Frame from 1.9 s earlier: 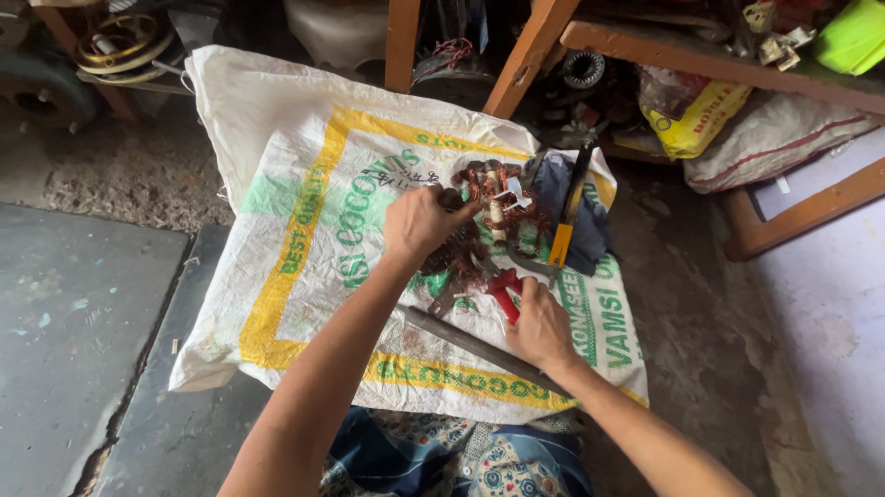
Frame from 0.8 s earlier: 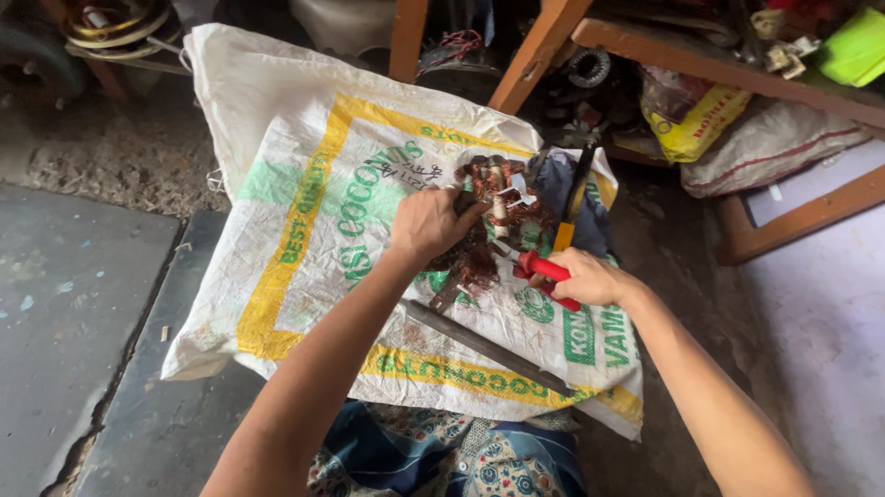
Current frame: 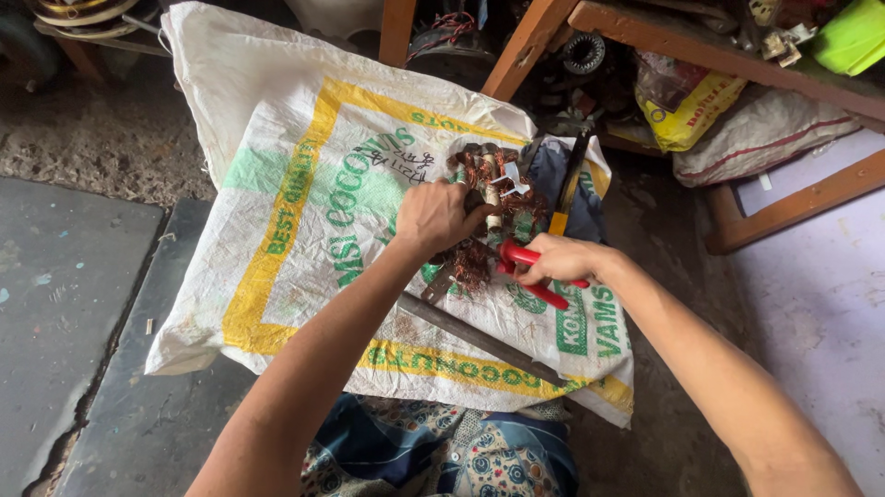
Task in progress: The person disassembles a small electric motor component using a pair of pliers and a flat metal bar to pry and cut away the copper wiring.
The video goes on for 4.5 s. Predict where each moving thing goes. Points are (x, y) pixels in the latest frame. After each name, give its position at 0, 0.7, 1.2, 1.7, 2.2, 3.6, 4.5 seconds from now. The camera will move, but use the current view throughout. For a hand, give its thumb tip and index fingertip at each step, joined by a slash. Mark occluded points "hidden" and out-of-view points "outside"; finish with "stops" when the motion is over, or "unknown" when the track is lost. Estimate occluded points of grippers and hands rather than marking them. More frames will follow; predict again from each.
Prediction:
red-handled pliers: (526, 262) (508, 263) (506, 273) (496, 259) (518, 294) (523, 231) (520, 244)
dark motor stator with copper windings: (456, 229) (451, 232) (454, 234) (461, 230) (456, 231) (435, 224) (437, 223)
left hand: (493, 211)/(453, 214) (490, 205)/(456, 212) (491, 203)/(450, 211) (490, 182)/(452, 203) (465, 166)/(449, 193) (444, 173)/(432, 202) (458, 164)/(429, 179)
right hand: (522, 287)/(520, 285) (531, 275)/(523, 257) (520, 307)/(532, 276) (517, 285)/(514, 263) (517, 315)/(513, 299) (550, 273)/(550, 244) (538, 295)/(540, 273)

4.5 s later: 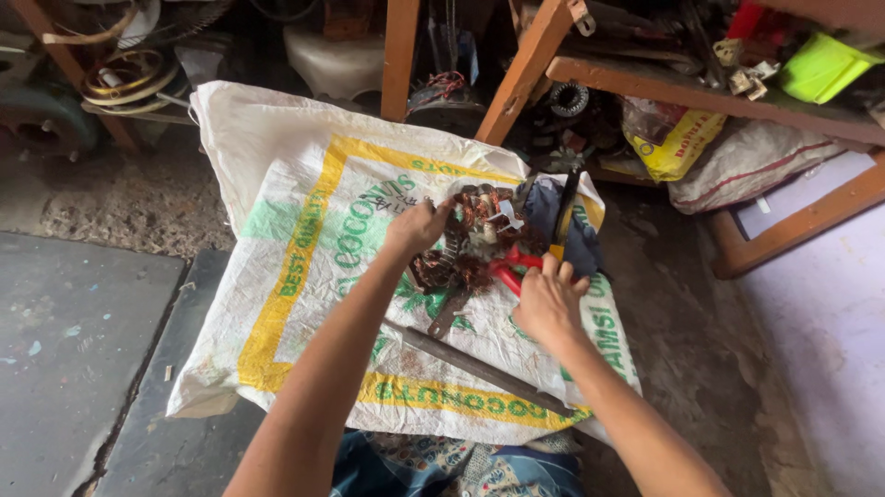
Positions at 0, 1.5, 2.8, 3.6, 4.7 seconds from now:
red-handled pliers: (514, 268) (514, 295) (522, 307) (498, 298) (507, 303)
dark motor stator with copper windings: (438, 254) (449, 263) stops
left hand: (453, 199)/(430, 215) (472, 211)/(449, 230) (479, 217)/(451, 237) (465, 212)/(445, 237) (477, 215)/(450, 244)
right hand: (536, 316)/(537, 295) (523, 324)/(531, 324) (472, 301)/(472, 298) (487, 308)/(514, 288) (490, 314)/(512, 309)

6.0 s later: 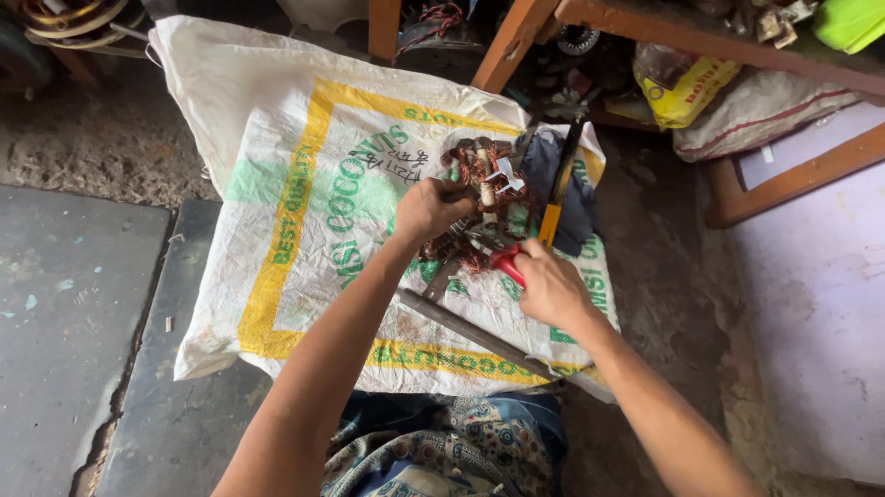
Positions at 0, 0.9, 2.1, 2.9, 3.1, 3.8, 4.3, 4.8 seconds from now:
red-handled pliers: (507, 260) (509, 228) (490, 271) (469, 256) (477, 260) (477, 237) (469, 250) (477, 260)
dark motor stator with copper windings: (448, 228) (455, 225) (442, 229) (412, 220) (419, 225) stops
left hand: (470, 205)/(461, 192) (479, 211)/(461, 190) (476, 238)/(438, 217) (439, 192)/(410, 191) (444, 198)/(417, 191) (456, 204)/(422, 199) stops
right hand: (535, 292)/(526, 276) (484, 258)/(496, 228) (516, 292)/(505, 283) (479, 272)/(477, 253) (489, 276)/(485, 261) (511, 262)/(498, 241) (495, 286)/(489, 281) (478, 280)/(470, 274)

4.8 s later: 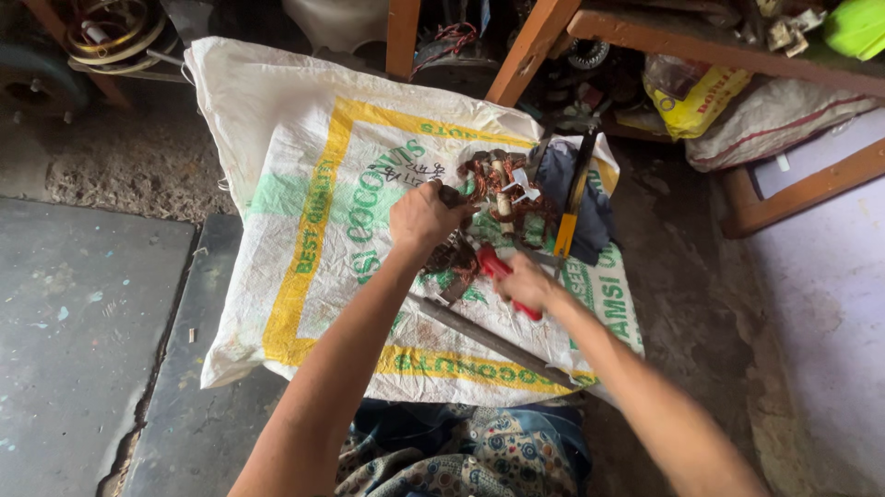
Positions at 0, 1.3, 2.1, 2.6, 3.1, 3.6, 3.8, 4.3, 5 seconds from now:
red-handled pliers: (496, 269) (492, 288) (494, 257) (529, 281) (527, 277) (524, 293) (524, 283) (506, 289) (519, 299)
tangled clump of copper wire: (463, 262) (463, 262) (463, 262) (463, 262) (463, 262) (463, 262) (463, 262) (463, 262) (479, 272)
left hand: (475, 212)/(442, 209) (480, 214)/(445, 205) (483, 210)/(443, 209) (479, 187)/(446, 215) (464, 190)/(454, 209) (477, 209)/(475, 206) (478, 211)/(476, 207) (481, 209)/(471, 203) (472, 207)/(465, 205)
right hand: (498, 288)/(490, 282) (506, 321)/(513, 292) (517, 280)/(513, 280) (545, 307)/(544, 304) (557, 301)/(547, 292) (547, 324)/(541, 310) (546, 321)/(542, 299) (540, 330)/(524, 311) (471, 271)/(500, 242)

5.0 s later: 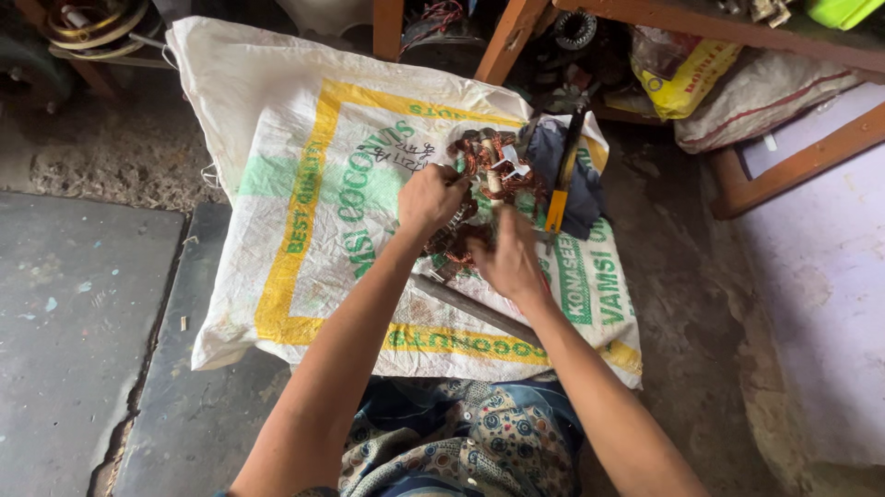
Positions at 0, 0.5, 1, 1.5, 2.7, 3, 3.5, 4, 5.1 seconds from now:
red-handled pliers: (511, 264) (520, 270) (520, 270) (520, 270) (506, 232) (507, 221) (539, 209) (518, 225) (503, 223)
dark motor stator with copper windings: (448, 220) (439, 217) (432, 209) (430, 209) (447, 210) stops
tangled clump of copper wire: (472, 243) (464, 235) (473, 208) (477, 204) hidden hidden hidden hidden hidden
left hand: (463, 180)/(457, 179) (452, 176)/(443, 177) (434, 158)/(426, 164) (429, 159)/(421, 163) (467, 171)/(448, 175) stops
right hand: (465, 244)/(492, 215) (450, 245)/(470, 216) (498, 216)/(481, 201) (506, 220)/(485, 196) (548, 261)/(533, 251) (548, 253)/(534, 234) (565, 242)/(567, 226) (554, 263)/(541, 249) (540, 251)/(533, 247)

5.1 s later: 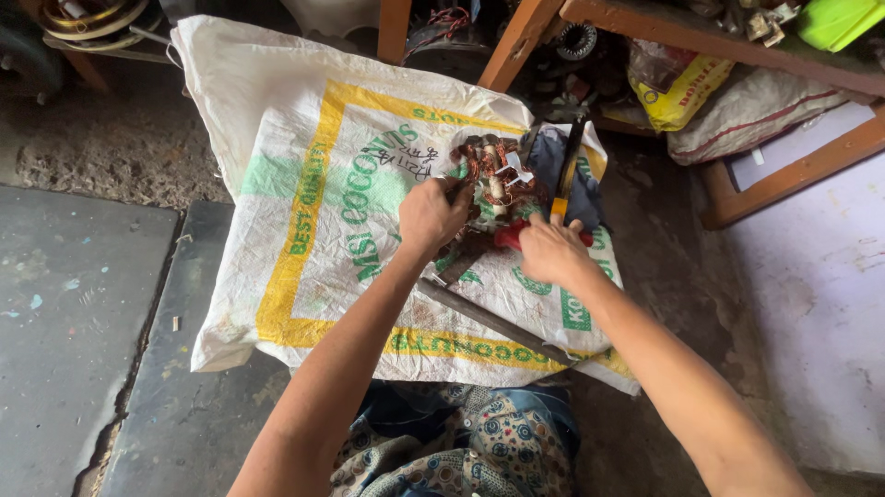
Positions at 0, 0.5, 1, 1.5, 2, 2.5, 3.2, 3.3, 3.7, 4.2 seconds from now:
red-handled pliers: (514, 236) (517, 239) (528, 249) (528, 249) (528, 249) (528, 249) (528, 249) (525, 251) (522, 251) (504, 227)
right hand: (544, 263)/(537, 259) (539, 258)/(545, 253) (464, 240)/(472, 227) (464, 235)/(473, 240) (469, 253)/(474, 245) (456, 245)/(474, 232) (489, 245)/(520, 233) (514, 267)/(538, 255) (554, 280)/(547, 268) (548, 256)/(540, 242)

